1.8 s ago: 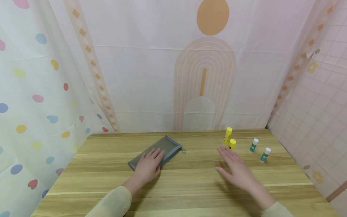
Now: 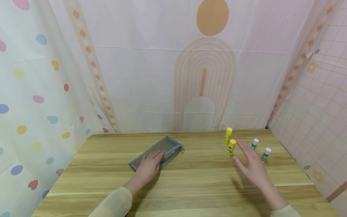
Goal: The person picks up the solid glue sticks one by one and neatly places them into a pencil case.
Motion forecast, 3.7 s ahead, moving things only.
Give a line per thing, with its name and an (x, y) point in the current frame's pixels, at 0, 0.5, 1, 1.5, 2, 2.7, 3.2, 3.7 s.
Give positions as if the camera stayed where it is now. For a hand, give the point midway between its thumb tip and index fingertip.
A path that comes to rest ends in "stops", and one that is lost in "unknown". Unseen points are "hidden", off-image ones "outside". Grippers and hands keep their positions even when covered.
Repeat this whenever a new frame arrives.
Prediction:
yellow glue stick: (232, 148) (232, 148) (232, 148) (232, 148) (231, 148) (230, 149) (227, 149) (221, 150)
right hand: (227, 149) (230, 146) (228, 144) (225, 144) (223, 145) (224, 145) (221, 145) (215, 146)

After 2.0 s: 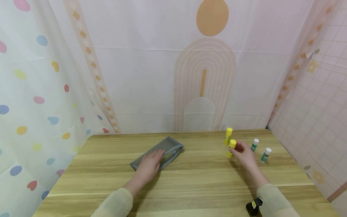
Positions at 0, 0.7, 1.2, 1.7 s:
yellow glue stick: (232, 148) (231, 149) (228, 149) (222, 150)
right hand: (223, 145) (224, 145) (222, 146) (216, 147)

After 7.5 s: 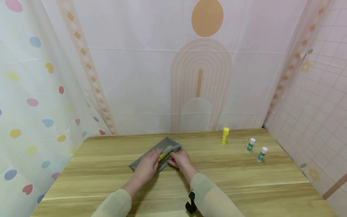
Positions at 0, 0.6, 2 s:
yellow glue stick: (165, 154) (159, 148) (159, 148)

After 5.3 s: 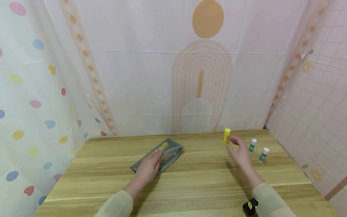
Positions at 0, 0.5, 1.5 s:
right hand: (220, 140) (225, 137) (224, 133)

